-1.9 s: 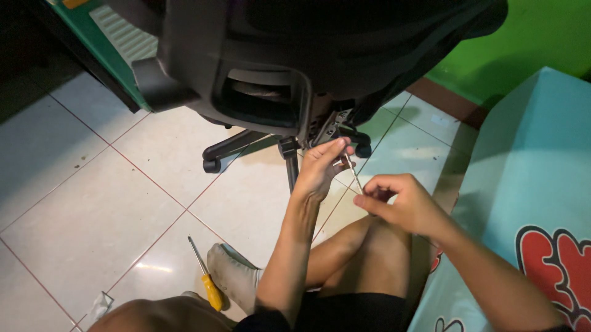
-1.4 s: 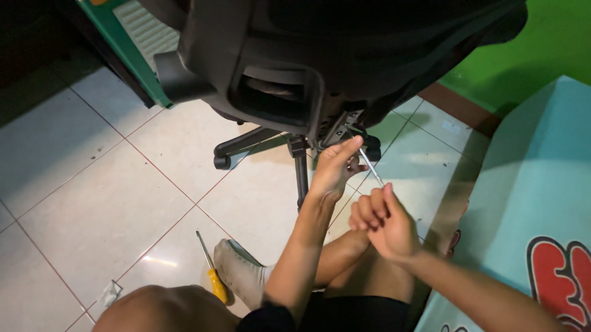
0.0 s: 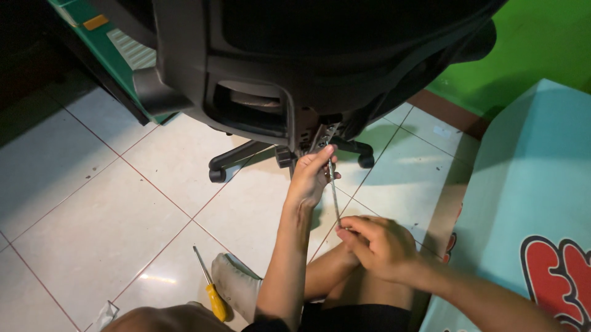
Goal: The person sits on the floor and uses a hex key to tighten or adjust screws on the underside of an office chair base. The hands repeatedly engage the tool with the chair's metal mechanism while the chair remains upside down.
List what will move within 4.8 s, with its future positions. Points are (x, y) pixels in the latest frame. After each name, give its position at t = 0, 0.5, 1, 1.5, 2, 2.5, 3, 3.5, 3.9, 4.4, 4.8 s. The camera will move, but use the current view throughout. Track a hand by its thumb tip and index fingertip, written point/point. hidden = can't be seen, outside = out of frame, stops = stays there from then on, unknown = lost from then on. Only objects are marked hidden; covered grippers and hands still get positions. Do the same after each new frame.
silver L-shaped hex key: (334, 191) (333, 191) (341, 198) (341, 187) (342, 188) (353, 177) (354, 184) (352, 186) (347, 185) (340, 195) (336, 193)
left hand: (329, 149)/(336, 153) (330, 149)/(337, 154) (335, 157)/(345, 157) (331, 144)/(342, 141) (329, 140)/(343, 139) (339, 144)/(344, 149) (339, 149)/(348, 146) (338, 148)/(345, 150) (336, 150)/(343, 149) (328, 164)/(338, 162) (325, 161)/(334, 158)
right hand: (343, 236)/(342, 228) (344, 233)/(341, 228) (348, 239)/(355, 240) (351, 229)/(355, 227) (359, 226)/(350, 237) (360, 205)/(353, 217) (350, 223)/(375, 226) (360, 219)/(359, 226) (359, 222)/(358, 229) (346, 231)/(354, 230) (339, 226)/(347, 226)

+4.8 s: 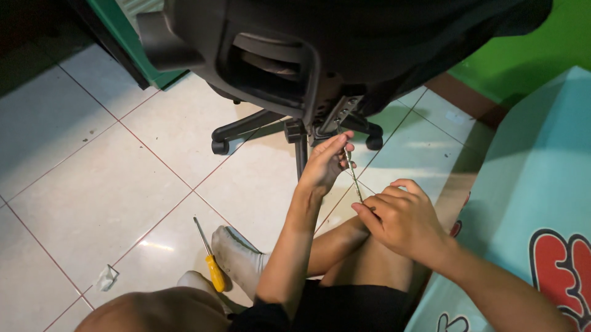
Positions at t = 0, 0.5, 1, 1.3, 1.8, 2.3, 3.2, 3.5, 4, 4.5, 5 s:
silver L-shaped hex key: (353, 172) (347, 175) (355, 169) (351, 168) (352, 168) (351, 169) (353, 187) (398, 177) (397, 125) (404, 114) (409, 109)
left hand: (342, 138)/(352, 135) (336, 137)/(349, 134) (343, 134)/(347, 139) (340, 137)/(348, 139) (344, 136)/(347, 144) (343, 134)/(346, 142) (361, 150)/(370, 155) (360, 135)/(359, 133) (355, 117)/(300, 76) (356, 129)/(301, 92) (363, 123)/(304, 76)
right hand: (357, 208)/(364, 208) (352, 204)/(342, 221) (357, 182)/(347, 199) (355, 185)/(348, 201) (351, 192)/(358, 196) (345, 207)/(369, 210) (347, 218)/(337, 216) (368, 177)/(370, 171) (374, 125)/(372, 120) (375, 119)/(365, 116) (374, 118)/(366, 112)

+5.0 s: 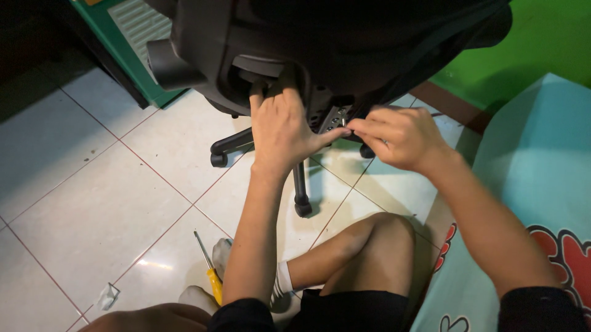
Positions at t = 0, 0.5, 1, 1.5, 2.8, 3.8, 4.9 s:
silver L-shaped hex key: (390, 121) (381, 114) (361, 120) (359, 114) (367, 119) (377, 131) (386, 138)
black office chair: (301, 66) (301, 67) (302, 66) (309, 66) (322, 60) (312, 64) (312, 66)
left hand: (350, 134)/(294, 94) (350, 131)/(292, 95) (352, 122)/(302, 87) (365, 114)/(311, 65) (350, 117)/(317, 123) (338, 120)/(303, 108) (331, 130)/(293, 82)
right hand: (359, 130)/(351, 124) (357, 127)/(369, 119) (354, 119)/(357, 119) (334, 128)/(333, 131) (366, 120)/(349, 122) (365, 130)/(369, 125) (347, 150)/(349, 144)

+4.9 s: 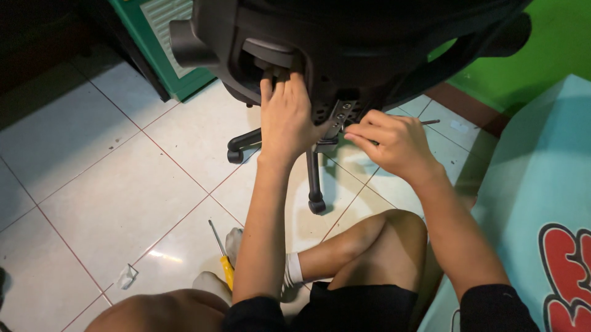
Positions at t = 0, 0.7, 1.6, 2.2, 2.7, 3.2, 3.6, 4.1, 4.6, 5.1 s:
silver L-shaped hex key: (388, 127) (389, 123) (385, 120) (372, 124) (366, 119) (360, 127) (360, 126) (361, 124) (358, 128) (360, 122)
black office chair: (319, 57) (313, 61) (314, 64) (320, 63) (328, 62) (334, 56) (337, 52) (340, 46) (340, 53) (341, 54)
left hand: (335, 119)/(298, 70) (337, 135)/(303, 88) (343, 136)/(305, 93) (353, 130)/(314, 94) (369, 122)/(331, 102) (335, 112)/(327, 76) (348, 114)/(335, 56) (349, 79)/(347, 60) (342, 91)/(349, 57) (338, 98)/(350, 58)
right hand: (348, 139)/(351, 133) (346, 135)/(350, 130) (360, 131)/(370, 125) (357, 126)/(377, 127) (356, 123)/(353, 123) (357, 134)/(344, 144) (347, 139)/(326, 132) (364, 125)/(346, 140) (327, 143)/(344, 138) (303, 150)/(318, 146)

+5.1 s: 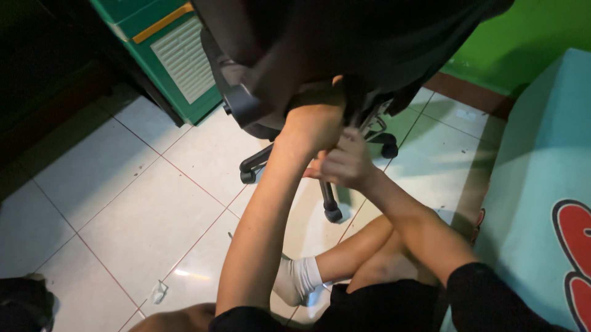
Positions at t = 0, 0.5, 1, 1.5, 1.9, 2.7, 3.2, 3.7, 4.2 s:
silver L-shaped hex key: (356, 142) (367, 141) (377, 137) hidden hidden hidden hidden (433, 89) (433, 89)
black office chair: (329, 76) (331, 75) (326, 75) (322, 74) (323, 70) (320, 65) (330, 68) (319, 67) (313, 66)
left hand: (332, 118)/(338, 79) (332, 133)/(339, 87) (344, 113)/(345, 98) (388, 113)/(367, 126) (399, 95)/(389, 119) (370, 126)/(378, 82) (366, 122)/(373, 97) (364, 112)/(363, 89) (358, 138)/(345, 102)
right hand: (303, 176)/(317, 171) (319, 176)/(321, 169) (322, 167)/(331, 163) (361, 118)/(390, 105) (400, 103)/(397, 105) (431, 89)/(436, 84) (488, 52)/(478, 26) (505, 2)/outside (490, 14)/(461, 40)

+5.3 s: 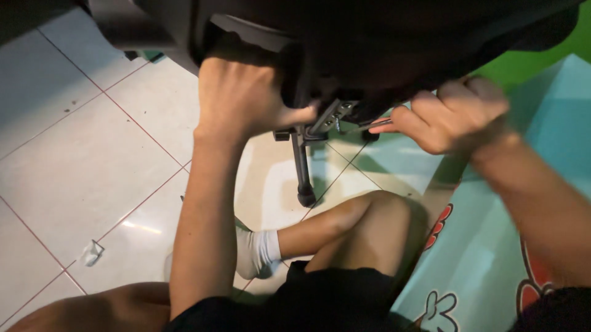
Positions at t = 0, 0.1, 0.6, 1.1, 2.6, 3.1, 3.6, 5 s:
silver L-shaped hex key: (383, 121) (382, 121) (386, 121) (386, 117) (434, 117) (381, 147) (381, 142) (378, 128)
black office chair: (319, 48) (320, 47) (324, 59) (308, 45) (301, 58) stops
left hand: (323, 101)/(286, 57) (321, 103)/(278, 64) (327, 105)/(269, 74) (336, 109)/(290, 52) (359, 137)/(370, 141) (339, 139)/(347, 141) (337, 136)/(346, 140) (345, 140)/(313, 134)
right hand: (372, 113)/(418, 116) (370, 119)/(416, 119) (377, 126)/(419, 123) (384, 124)/(370, 124) (508, 86)/(489, 103) (373, 157)/(375, 149) (377, 149)/(383, 139) (375, 133)/(387, 125)

